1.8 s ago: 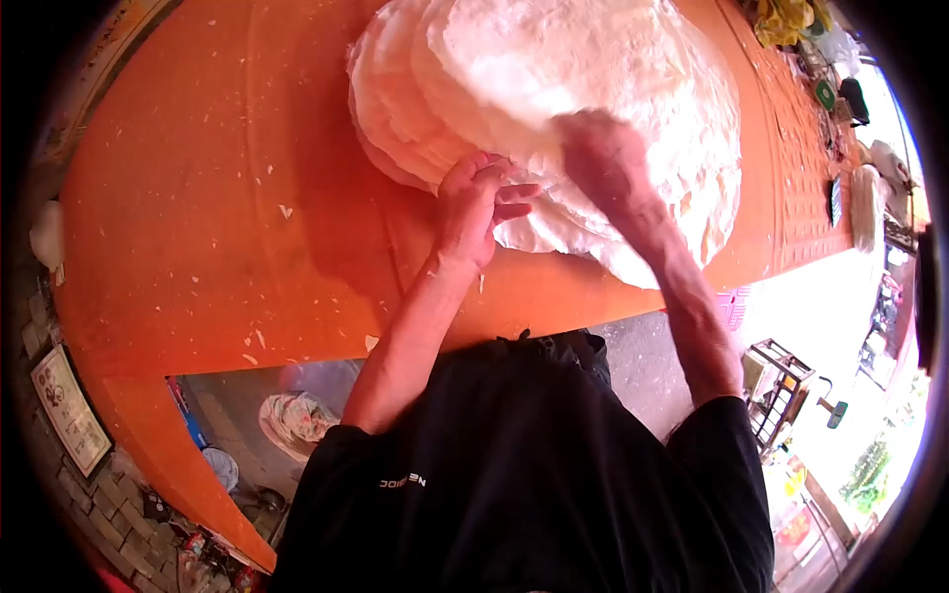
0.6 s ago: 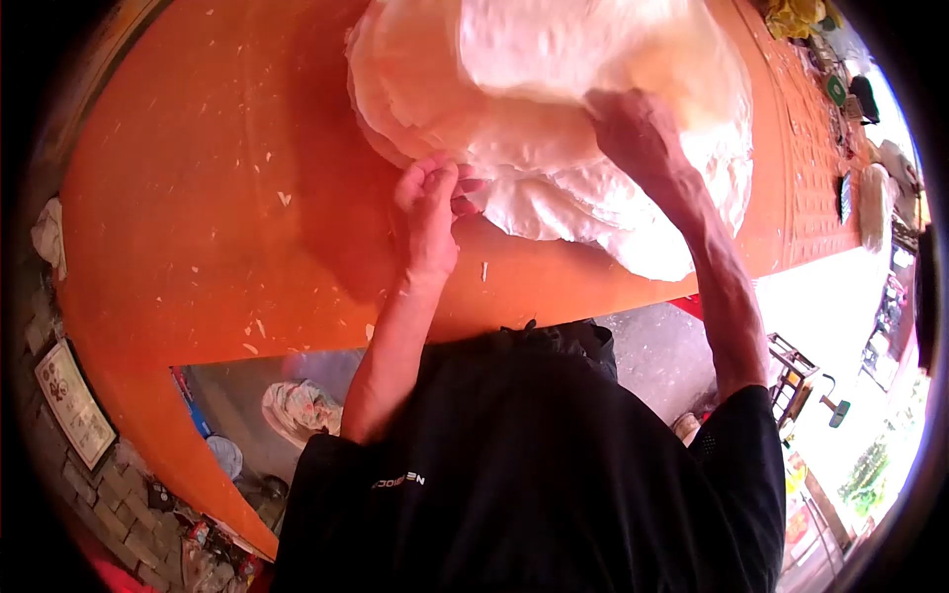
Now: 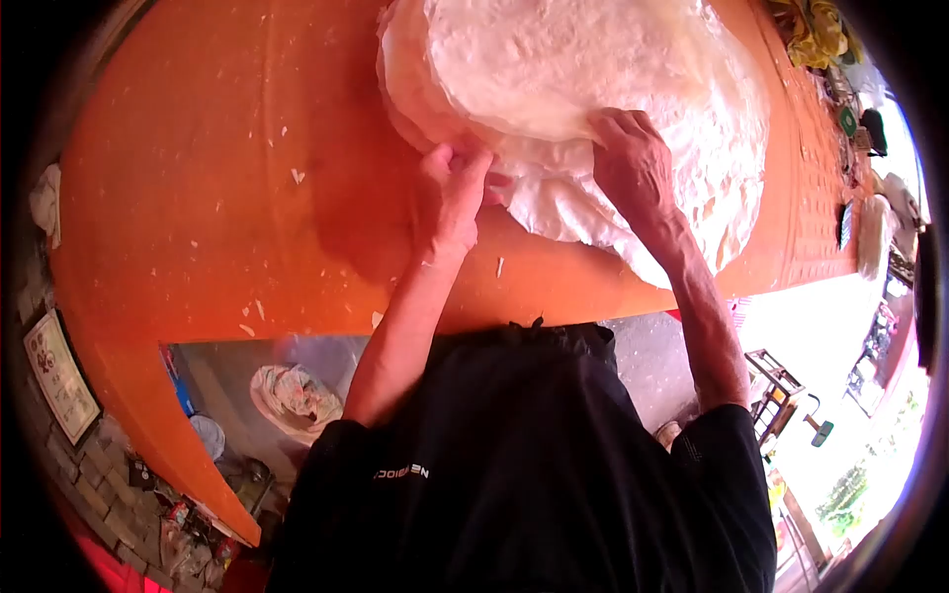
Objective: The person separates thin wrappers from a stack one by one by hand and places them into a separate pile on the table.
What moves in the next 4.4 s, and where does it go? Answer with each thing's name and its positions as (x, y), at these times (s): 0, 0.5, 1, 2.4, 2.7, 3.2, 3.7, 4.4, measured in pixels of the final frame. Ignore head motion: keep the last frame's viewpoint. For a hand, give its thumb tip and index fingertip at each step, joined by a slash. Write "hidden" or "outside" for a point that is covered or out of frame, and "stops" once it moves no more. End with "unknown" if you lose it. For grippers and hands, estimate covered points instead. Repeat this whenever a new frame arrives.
bunch of thin round white wrappers: (556, 67) (554, 61) (706, 48) (719, 62) (608, 70) (839, 150) (620, 127) (619, 126)
left hand: (486, 141)/(486, 139) (491, 111)/(494, 118) (495, 125)/(505, 125) (512, 159)/(525, 156) (569, 186)/(568, 179) (588, 186)/(594, 193) (557, 185)/(567, 176) (582, 166)/(584, 154)
right hand: (607, 143)/(592, 117) (550, 137)/(562, 110) (731, 10)/outside (752, 1)/outside (648, 128)/(644, 123) (846, 95)/(855, 96) (653, 190)/(643, 178) (587, 193)/(615, 172)

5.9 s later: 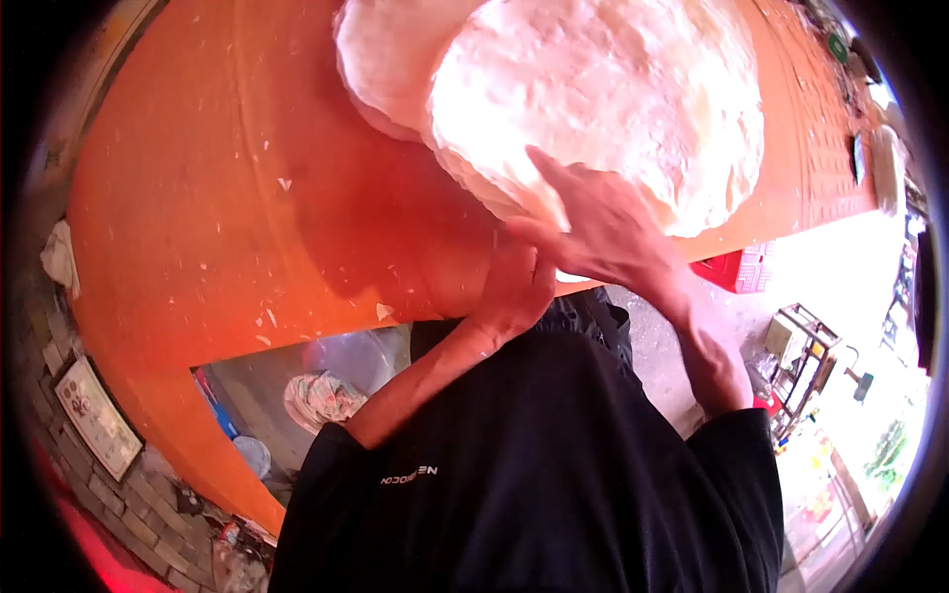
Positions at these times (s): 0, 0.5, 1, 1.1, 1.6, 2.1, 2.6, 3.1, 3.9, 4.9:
bunch of thin round white wrappers: (571, 104) (565, 146) (566, 108) (562, 106) (555, 107) (429, 161) (297, 238) stops
bunch of thin round white wrappers: hidden hidden hidden hidden hidden hidden hidden hidden (540, 107) (597, 45)
left hand: (552, 250)/(565, 238) (481, 187)/(500, 162) (434, 155)/(421, 136) (443, 151)/(423, 135) (445, 148)/(417, 140) (297, 210)/(290, 206) (252, 319)/(247, 310) (300, 314)/(277, 308) (464, 205)/(491, 148) (521, 215)/(487, 188)
right hand: (523, 223)/(542, 151) (696, 156)/(676, 106) (687, 95)/(674, 95) (682, 98)/(674, 97) (669, 78)/(676, 98) (548, 36)/(551, 18) (359, 197)/(363, 170) (576, 113)/(552, 73) (646, 168)/(638, 159) outside

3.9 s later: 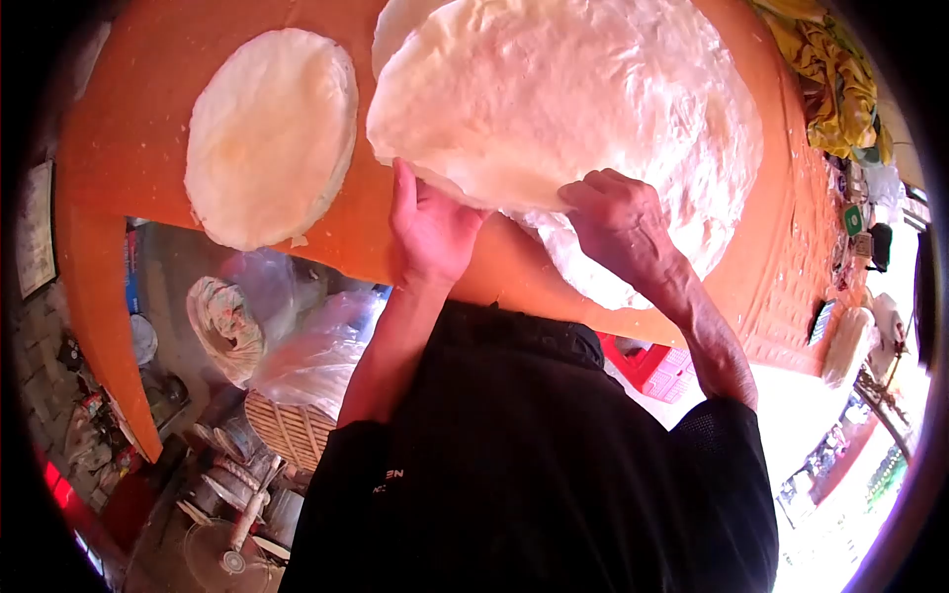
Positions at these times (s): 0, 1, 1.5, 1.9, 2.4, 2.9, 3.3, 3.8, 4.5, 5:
bunch of thin round white wrappers: (504, 111) (572, 72) (487, 126) (481, 128) (479, 132) (633, 44) (500, 110) (471, 152) (820, 128) (802, 258)
left hand: (394, 160)/(446, 128) (451, 206)/(433, 169) (443, 227)/(448, 198) (458, 220)/(457, 179) (464, 211)/(469, 183) (461, 231)/(462, 200) (431, 229)/(447, 213) (410, 227)/(454, 200) (507, 161)/(489, 135) (611, 86)/(609, 71)
right hand: (579, 209)/(575, 197) (686, 61)/(677, 40) (522, 219)/(513, 196) (516, 249)/(513, 195) (521, 214)/(516, 187) unknown

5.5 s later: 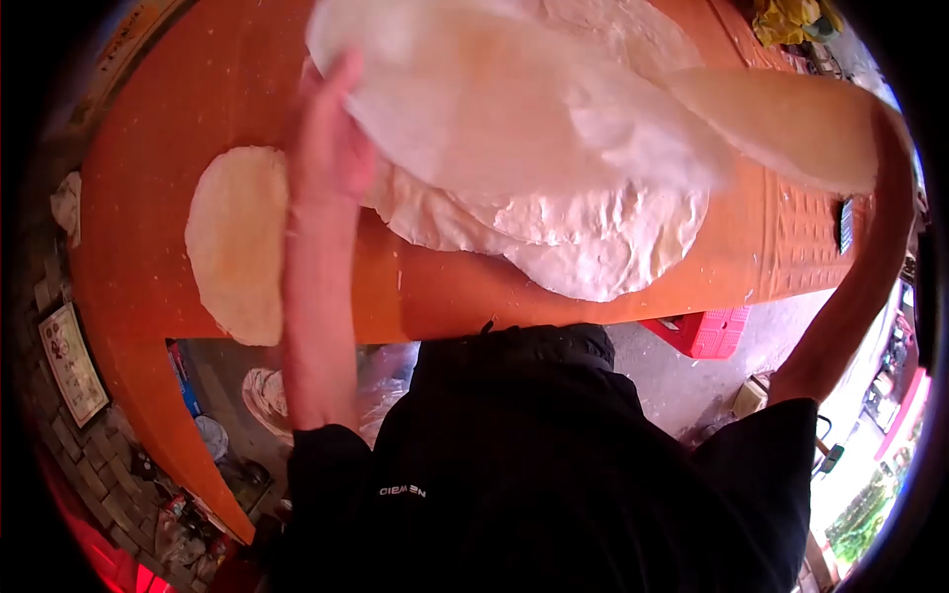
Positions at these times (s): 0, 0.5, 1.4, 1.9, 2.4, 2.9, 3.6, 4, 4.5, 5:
bunch of thin round white wrappers: (786, 126) (461, 140) (389, 231) (444, 192) (457, 198) (355, 224) (247, 253) stops
bunch of thin round white wrappers: hidden hidden hidden hidden hidden hidden hidden hidden (481, 122) (513, 165)
left hand: (353, 52)/(366, 32) (389, 247)/(397, 229) (346, 251)/(388, 230) (361, 257)/(353, 235) (378, 266)/(369, 239) (251, 289)/(242, 268) (223, 324)/(217, 322) (225, 329)/(215, 325) (423, 271)/(429, 259) (413, 210)/(451, 176)
right hand: (875, 114)/(870, 103) (539, 182)/(531, 187) (400, 280)/(373, 274) (559, 153)/(566, 143) (581, 155)/(571, 155) (377, 42)/(375, 35) (279, 232)/(283, 192) (630, 106)/(634, 109) (557, 47)/(557, 55) (662, 133)/(662, 135)

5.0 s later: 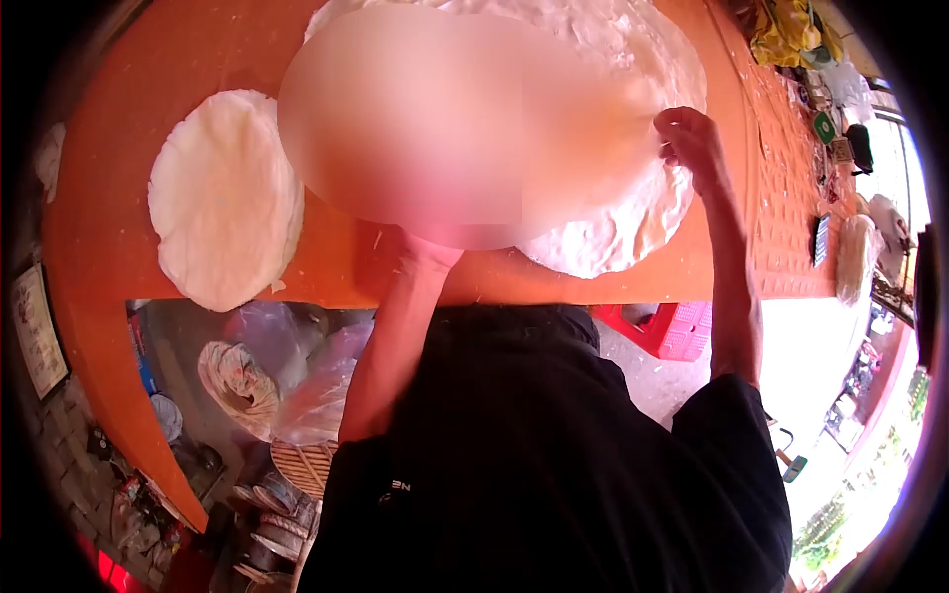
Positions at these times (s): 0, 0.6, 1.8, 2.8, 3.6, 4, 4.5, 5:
bunch of thin round white wrappers: (512, 126) (465, 103) (439, 104) (539, 55) (537, 113) (541, 102) (572, 98) (743, 84)
left hand: (407, 155)/(449, 128) (420, 135)/(471, 116) (428, 182)/(451, 187) (420, 204)/(428, 196) (493, 165)/(516, 159) (519, 151)/(524, 143) (531, 158)/(535, 146) (474, 172)/(482, 164)
right hand: (657, 117)/(656, 122) (514, 186)/(515, 154) (466, 205)/(471, 176) (626, 48)/(611, 34) (568, 175)/(560, 157) (522, 178)/(543, 140) (681, 65)/(701, 88) outside/(789, 13)

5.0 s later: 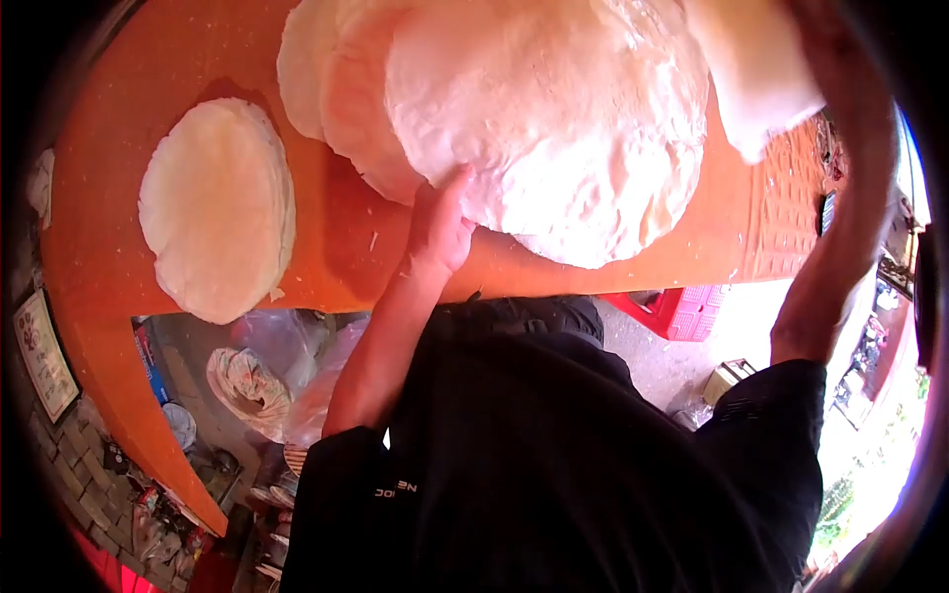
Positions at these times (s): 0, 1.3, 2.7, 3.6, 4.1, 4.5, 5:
bunch of thin round white wrappers: (756, 67) (551, 61) (626, 30) (476, 88) (495, 43) (473, 121) (438, 108)
left hand: (468, 166)/(476, 156) (386, 196)/(394, 193) (391, 166)/(412, 157) (429, 163)/(448, 161) (416, 172)/(439, 162) (447, 198)/(455, 189) (341, 179)/(366, 154)

